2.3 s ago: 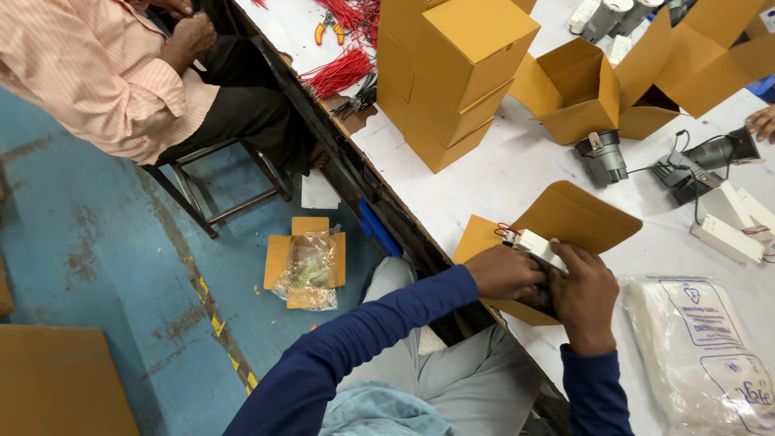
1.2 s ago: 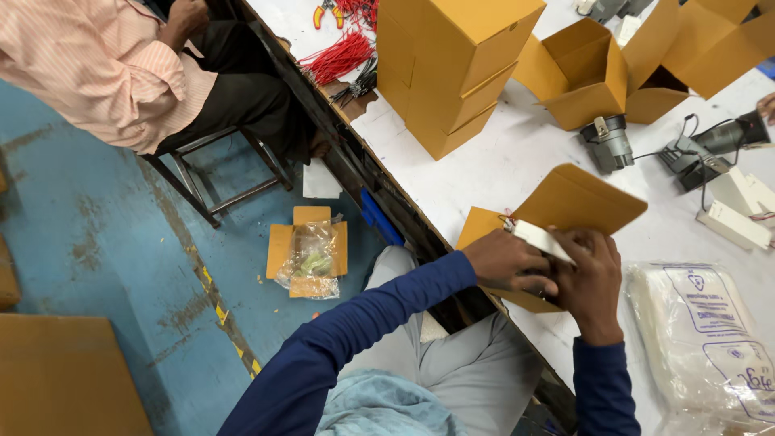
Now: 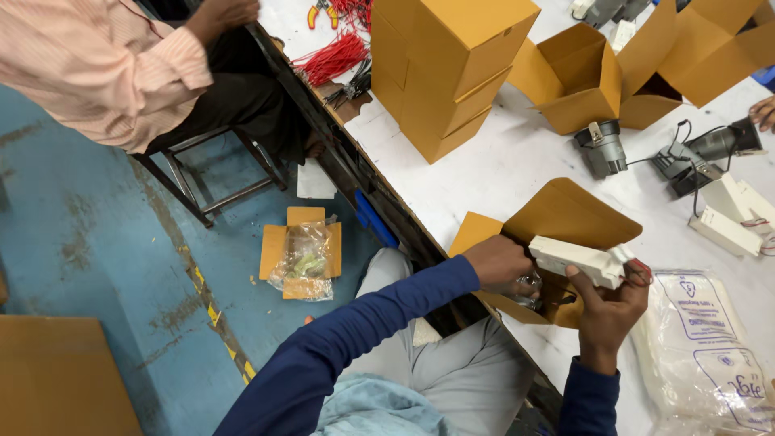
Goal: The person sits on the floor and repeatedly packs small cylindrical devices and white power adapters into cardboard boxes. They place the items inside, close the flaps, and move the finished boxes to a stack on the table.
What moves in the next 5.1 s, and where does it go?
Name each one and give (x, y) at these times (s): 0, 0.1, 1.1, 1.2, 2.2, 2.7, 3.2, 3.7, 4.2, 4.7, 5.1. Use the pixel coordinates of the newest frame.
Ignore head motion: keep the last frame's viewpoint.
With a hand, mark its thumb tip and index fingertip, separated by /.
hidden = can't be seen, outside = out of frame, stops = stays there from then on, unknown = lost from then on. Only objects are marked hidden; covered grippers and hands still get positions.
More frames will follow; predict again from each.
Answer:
cardboard box: (547, 260) (546, 261) (540, 265) (536, 266) (523, 270) (526, 268) (523, 271) (515, 265) (519, 267) (533, 279) (539, 278)
white power adapter: (575, 260) (576, 261) (546, 259) (542, 258) (528, 257) (536, 257) (519, 253) (492, 242) (521, 254) (521, 254) hidden
plastic-wrapped cylindrical lamp: (528, 287) (528, 287) (535, 293) (539, 292) (507, 287) (511, 287) (501, 281) (490, 282) (515, 279) (515, 279) hidden
left hand: (534, 298)/(516, 280) (534, 297)/(519, 280) (526, 301)/(518, 287) (527, 303)/(521, 297) (509, 312)/(519, 298) (511, 315)/(525, 299) (503, 318)/(514, 306) (480, 218)/(477, 204) (477, 232)/(484, 209) (527, 276)/(518, 229) (530, 275)/(517, 227)
right hand: (574, 269)/(618, 259) (576, 271)/(623, 262) (556, 278)/(564, 257) (551, 274)/(557, 253) (542, 276)/(550, 266) (544, 277)/(559, 272) (533, 284)/(541, 256) (493, 261)/(488, 253) (524, 315)/(524, 295) (578, 304)/(590, 293) (516, 321)/(539, 300)

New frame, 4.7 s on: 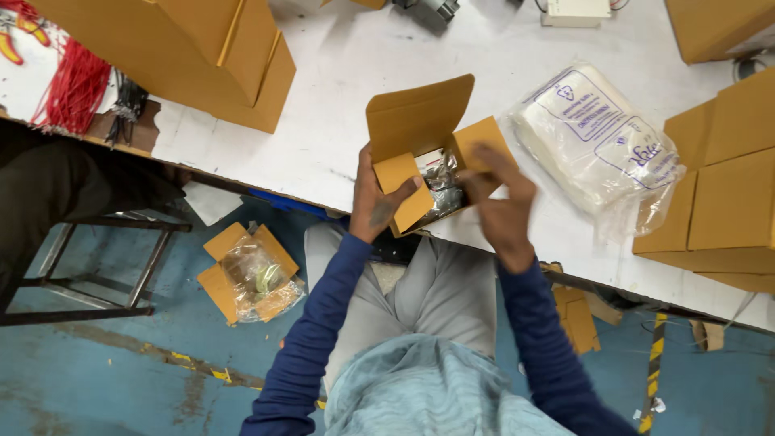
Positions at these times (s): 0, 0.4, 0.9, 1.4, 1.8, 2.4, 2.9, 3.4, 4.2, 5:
cardboard box: (424, 179) (423, 179) (425, 184) (419, 178) (415, 180) (362, 64) (337, 36) (337, 36) outside outside
open cardboard box: outside outside outside outside outside outside outside (475, 50) (449, 54) (449, 54)
left hand: (420, 178)/(385, 138) (418, 178)/(378, 141) (420, 239)/(424, 215) (414, 227)/(425, 214) (434, 242)/(420, 221) (390, 92)/(374, 42) outside (440, 123)/(446, 118) outside outside
right hand: (474, 173)/(477, 157) (434, 228)/(441, 195) (467, 192)/(467, 167) (469, 187)/(474, 168) (456, 199)/(465, 178) (476, 174)/(472, 169) (477, 177)/(471, 174) (496, 170)/(566, 147) (474, 176)/(493, 146) (477, 176)/(491, 153)

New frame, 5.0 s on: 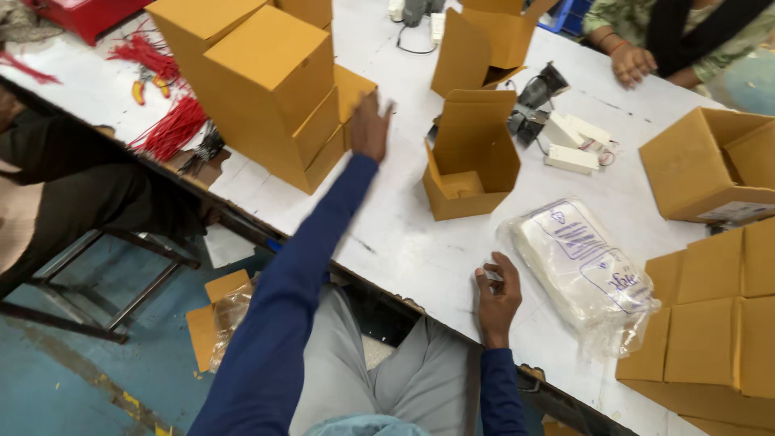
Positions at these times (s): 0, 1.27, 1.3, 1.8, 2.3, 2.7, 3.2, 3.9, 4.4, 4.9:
cardboard box: (351, 99) (365, 86) stops
open cardboard box: (471, 170) (386, 181) (389, 181) (389, 183) (388, 181) (395, 179) (459, 174) (419, 169) (388, 165) (388, 165)
open cardboard box: (499, 27) (499, 27) (508, 14) (559, 37) (511, 173) stops
gray cylindrical lamp: (435, 128) (435, 128) (435, 128) (435, 128) (435, 128) (453, 115) hidden hidden (565, 168) (411, 178)
white power adapter: (572, 160) (572, 160) (572, 160) (572, 160) hidden hidden hidden hidden (419, 328) (360, 297)
left hand: (390, 106)/(375, 92) (394, 230)/(376, 198) (396, 229)/(376, 196) (395, 229)/(384, 208) (394, 227)/(364, 187) (392, 224)/(356, 175) (444, 225)/(408, 159) (412, 226)/(356, 191) (436, 351)/(435, 325) (377, 295)/(372, 280)
right hand: (478, 271)/(493, 255) (510, 39)/(535, 32) (516, 20)/(549, 11) (609, 45)/(605, 47) (495, 127)/(496, 122) (446, 142)/(472, 118) (288, 192)/(294, 160) (342, 254)/(345, 217) (469, 233)/(490, 190) (400, 224)/(413, 162)

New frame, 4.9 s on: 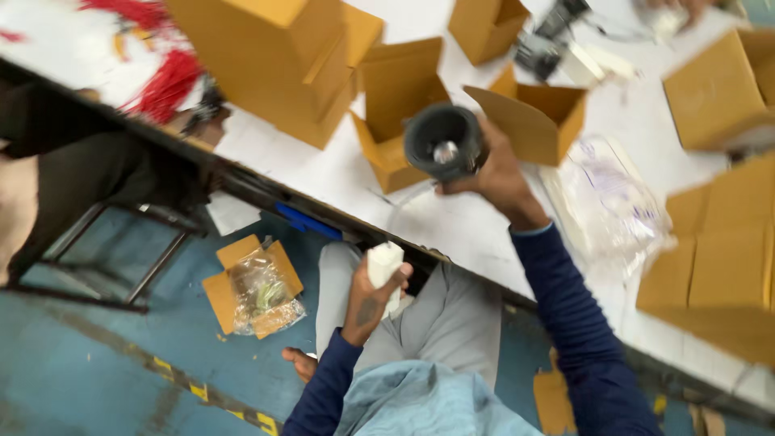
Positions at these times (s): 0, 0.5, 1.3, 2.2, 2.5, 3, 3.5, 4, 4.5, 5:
gray cylindrical lamp: (444, 143) (512, 217) (493, 222) stops
white power adapter: (385, 269) (466, 206) (431, 190) stops
clear plastic bag: hidden hidden (622, 244) (575, 311) (578, 273) (511, 271) (474, 300) (474, 297) (465, 325) (475, 321)
left hand: (406, 266)/(397, 251) (482, 221)/(480, 188) (507, 250)/(502, 209) (539, 347)/(526, 268) (531, 304)/(536, 264) (470, 275)/(459, 290) (470, 307)/(444, 310) (450, 285)/(437, 294) (454, 305)/(466, 288) (457, 275)/(462, 280)
right hand: (431, 193)/(441, 124) (488, 234)/(517, 205) (619, 243)/(622, 233) (605, 322)/(613, 311) (641, 299)/(623, 319) (570, 296)/(568, 281) (518, 297)/(529, 289) (511, 308)/(528, 301) (482, 341)/(482, 333) (515, 297)/(508, 297)

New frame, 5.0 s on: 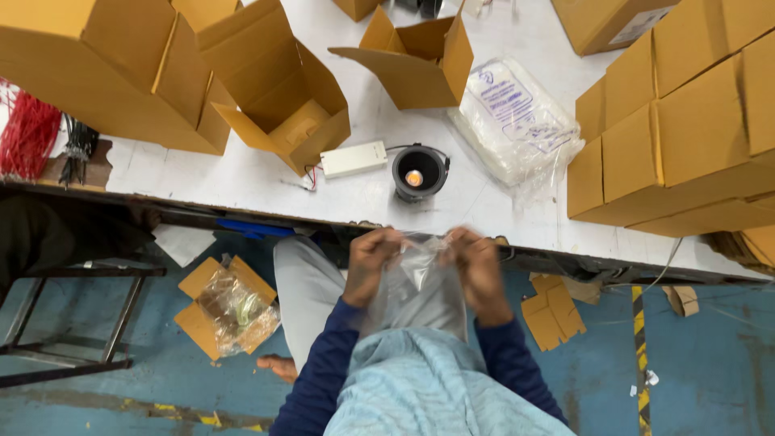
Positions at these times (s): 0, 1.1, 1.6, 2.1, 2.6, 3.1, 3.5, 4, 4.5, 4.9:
open cardboard box: (286, 107) (286, 107) (286, 107) (286, 107) (286, 107) (286, 107) (283, 85) (301, 142) (303, 135) (313, 137)
gray cylindrical lamp: (419, 172) (419, 172) (408, 189) (416, 189) (413, 196) (481, 167) (349, 18) (300, 165) (290, 172) (288, 164)
white power adapter: (354, 159) (354, 159) (354, 159) (354, 159) (354, 159) (373, 187) (315, 166) (312, 207) (295, 205) (310, 111)
clear plastic bag: (419, 272) (400, 154) (401, 182) (411, 193) (408, 198) (473, 164) (334, 22) (297, 166) (288, 172) (288, 163)
left hand: (388, 235)/(398, 238) (395, 148)/(402, 142) (379, 185)/(376, 171) (386, 202)/(386, 187) (372, 217)/(377, 199) (363, 202)/(372, 160) (312, 186)/(299, 149) (303, 221)/(301, 188) (302, 213)/(268, 176) (312, 122)/(303, 93)
right hand: (451, 238)/(446, 240) (439, 151)/(434, 164) (428, 187)/(432, 177) (440, 198)/(436, 185) (397, 225)/(405, 195) (526, 178)/(455, 159) (337, 64)/(333, 6) (311, 155)/(310, 152) (303, 166)/(293, 153) (316, 76)/(303, 69)

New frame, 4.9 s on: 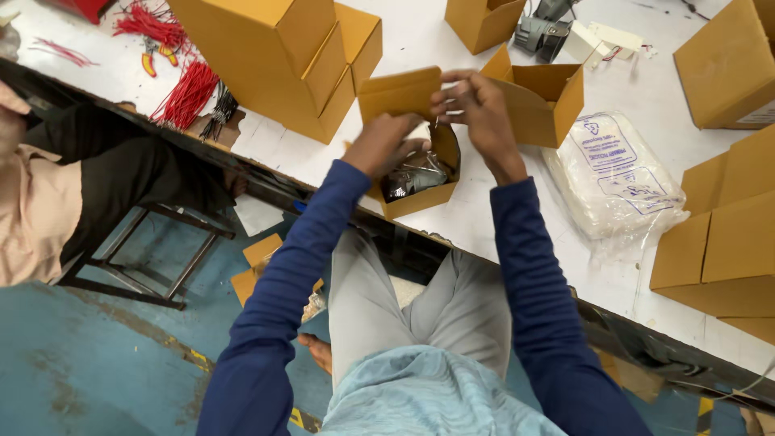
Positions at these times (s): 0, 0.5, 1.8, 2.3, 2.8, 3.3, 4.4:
open cardboard box: (412, 157) (406, 159) (411, 130) (438, 130) (444, 134) (452, 148) (452, 154)
gray cylindrical lamp: (414, 177) (414, 177) (414, 177) (414, 177) (424, 165) (430, 174) (431, 170)
white power adapter: (417, 134) (399, 155) (395, 127) (417, 117) (419, 127) (439, 137) (428, 139)
clear plastic bag: (414, 174) (414, 174) (414, 174) (414, 174) (424, 164) (430, 173) (429, 170)
left hand: (426, 144)/(425, 117) (390, 153)/(387, 153) (389, 140)/(388, 126) (420, 167)/(418, 148) (426, 166)/(428, 151) (428, 174)/(434, 152) (426, 146)/(419, 142)
right hand: (444, 106)/(435, 98) (420, 155)/(420, 155) (404, 143)/(397, 123) (434, 140)/(429, 120) (437, 140)/(425, 114) (443, 146)/(422, 131) (459, 168)/(429, 139)

